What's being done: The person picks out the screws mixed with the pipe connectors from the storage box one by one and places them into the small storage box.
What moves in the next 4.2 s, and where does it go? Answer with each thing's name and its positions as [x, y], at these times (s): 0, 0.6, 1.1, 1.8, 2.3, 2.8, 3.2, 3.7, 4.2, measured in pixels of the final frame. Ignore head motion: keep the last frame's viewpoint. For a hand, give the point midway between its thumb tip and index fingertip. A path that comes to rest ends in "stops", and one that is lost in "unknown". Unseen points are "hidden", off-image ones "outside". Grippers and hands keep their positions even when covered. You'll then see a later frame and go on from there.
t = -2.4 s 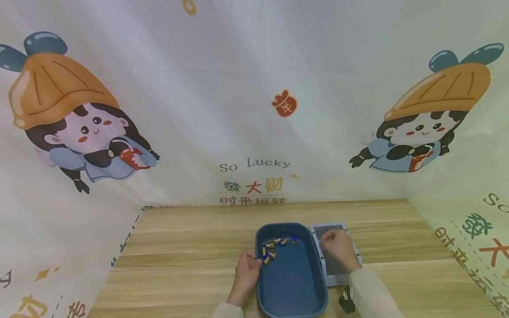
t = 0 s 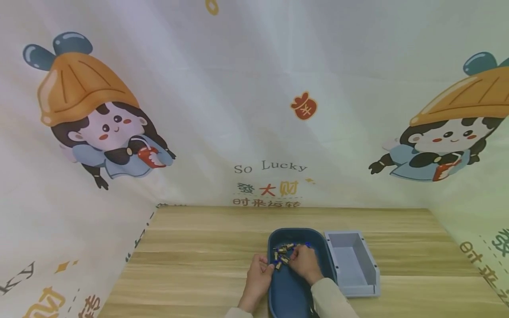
small dark metal screw: hidden [295, 254] [294, 251] [316, 243] [334, 245] [339, 258] [340, 263] hidden hidden
right hand: [284, 254] [293, 250] [291, 242] [313, 239] [331, 244] [333, 251] [333, 257] stops

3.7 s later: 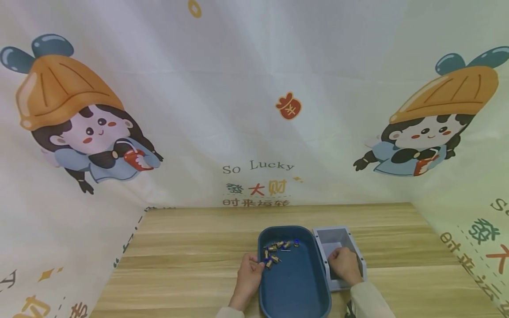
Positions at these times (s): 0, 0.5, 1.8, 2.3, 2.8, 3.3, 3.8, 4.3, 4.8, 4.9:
right hand: [321, 254] [321, 252] [294, 228] [282, 236] [278, 241] [279, 244] [282, 250] [275, 247] [279, 241] [282, 239]

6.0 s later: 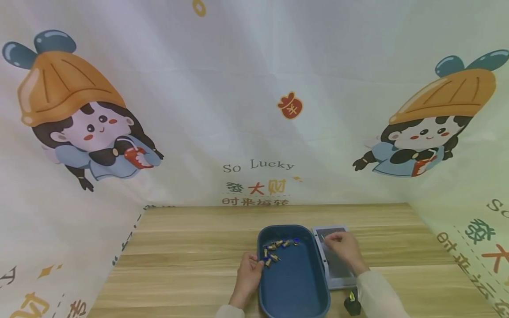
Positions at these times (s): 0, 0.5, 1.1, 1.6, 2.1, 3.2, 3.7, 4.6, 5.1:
small dark metal screw: [322, 238] [326, 248] [327, 255] hidden hidden [327, 253] stops
right hand: [315, 235] [317, 244] [317, 250] [317, 249] [313, 234] [275, 240] [272, 246] [271, 253] [273, 251]

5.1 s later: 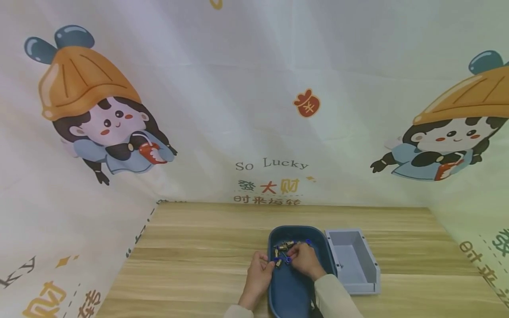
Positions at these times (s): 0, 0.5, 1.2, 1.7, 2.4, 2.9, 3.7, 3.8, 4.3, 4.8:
small dark metal screw: hidden [290, 257] [286, 256] [288, 253] [301, 238] [316, 235] [338, 246] [338, 247] [339, 255] [341, 253]
right hand: [283, 251] [281, 249] [281, 251] [283, 248] [297, 237] [312, 236] [333, 243] [333, 244] [331, 251] [331, 253]

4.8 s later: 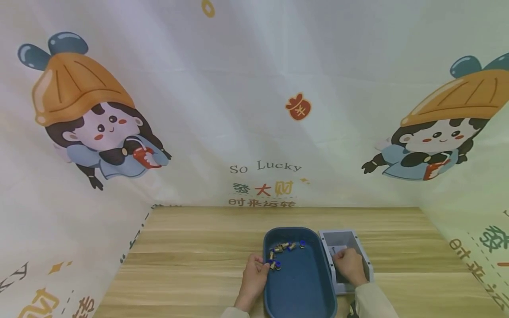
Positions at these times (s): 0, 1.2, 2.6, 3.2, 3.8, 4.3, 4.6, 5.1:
small dark metal screw: hidden hidden hidden hidden [281, 250] [282, 250] [280, 247] [286, 237]
right hand: [325, 254] [320, 237] [284, 238] [277, 244] [275, 245] [276, 245] [275, 243] [283, 236]

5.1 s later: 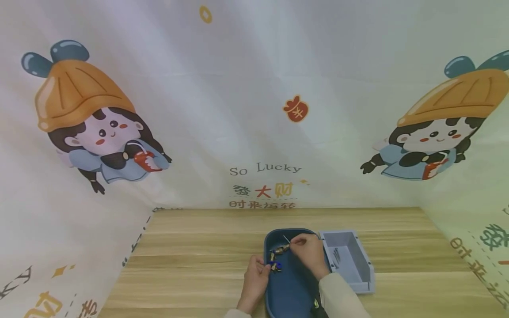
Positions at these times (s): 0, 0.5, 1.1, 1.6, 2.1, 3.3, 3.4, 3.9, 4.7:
small dark metal screw: [286, 238] [303, 235] [324, 238] [336, 251] [335, 256] hidden hidden hidden [337, 254]
right hand: [283, 237] [297, 234] [317, 235] [327, 246] [325, 251] [310, 234] [305, 234] [288, 236] [271, 248]

